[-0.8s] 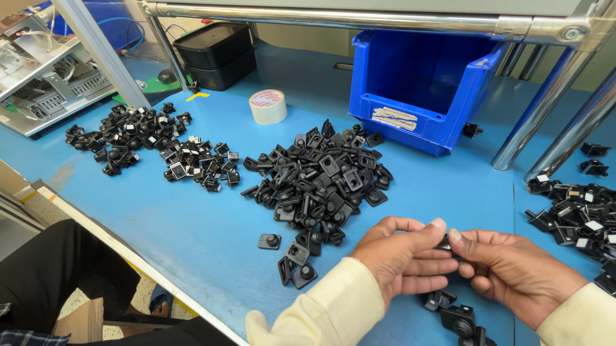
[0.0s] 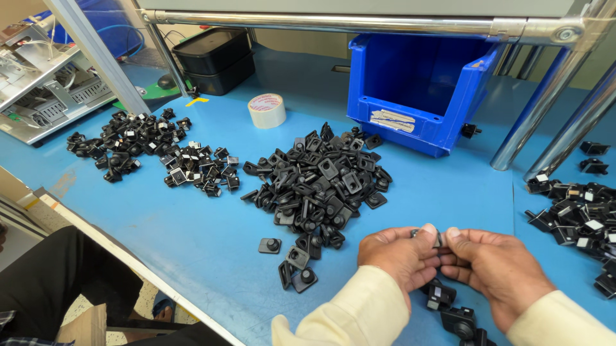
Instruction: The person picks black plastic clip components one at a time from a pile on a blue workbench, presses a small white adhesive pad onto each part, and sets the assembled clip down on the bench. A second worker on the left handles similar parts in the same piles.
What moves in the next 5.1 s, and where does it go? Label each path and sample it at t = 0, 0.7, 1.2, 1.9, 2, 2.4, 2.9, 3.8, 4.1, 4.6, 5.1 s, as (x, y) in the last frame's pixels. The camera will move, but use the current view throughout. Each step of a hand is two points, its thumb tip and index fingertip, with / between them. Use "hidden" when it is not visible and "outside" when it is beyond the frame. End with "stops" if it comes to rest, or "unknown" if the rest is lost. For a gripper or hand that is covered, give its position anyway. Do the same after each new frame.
black plastic clip: (430, 238) (437, 226) (434, 226) (446, 227) (452, 229) (446, 233) (446, 240) (466, 251) (468, 263) (478, 263) (498, 276)
left hand: (433, 226)/(428, 233) (441, 216)/(430, 224) (443, 217)/(427, 225) (435, 206)/(437, 227) (446, 211)/(438, 228) (463, 243)/(446, 225) (463, 250)/(446, 238) (464, 234)/(460, 242) (473, 254)/(455, 236) (485, 263)/(480, 252) (483, 261)/(481, 263)
right hand: (448, 234)/(439, 244) (461, 220)/(449, 229) (456, 222)/(445, 229) (471, 224)/(458, 233) (468, 226)/(455, 234) (474, 232)/(465, 240) (468, 244)/(461, 252) (509, 252)/(486, 278) (494, 263)/(486, 286) (515, 277)/(520, 297) (537, 282)/(536, 297)

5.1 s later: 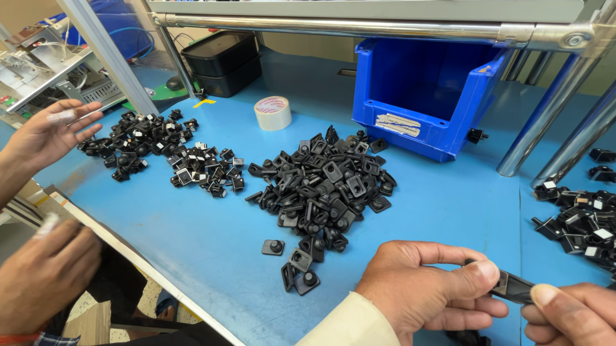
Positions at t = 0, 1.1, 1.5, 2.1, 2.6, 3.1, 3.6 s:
black plastic clip: (503, 284) (518, 244) (530, 253) (522, 260) (481, 245) (494, 252) (517, 256)
left hand: (489, 268)/(486, 270) (539, 255)/(517, 236) (552, 272)/(526, 246) (552, 288)/(512, 258) (499, 247)/(472, 237) (522, 250)/(482, 239) (526, 274)/(507, 242)
right hand: (544, 291)/(543, 306) (597, 259)/(553, 261) (615, 254)/(559, 267) (575, 264)/(563, 271) (572, 270)/(558, 266) (554, 279)/(546, 251) (565, 278)/(558, 254)

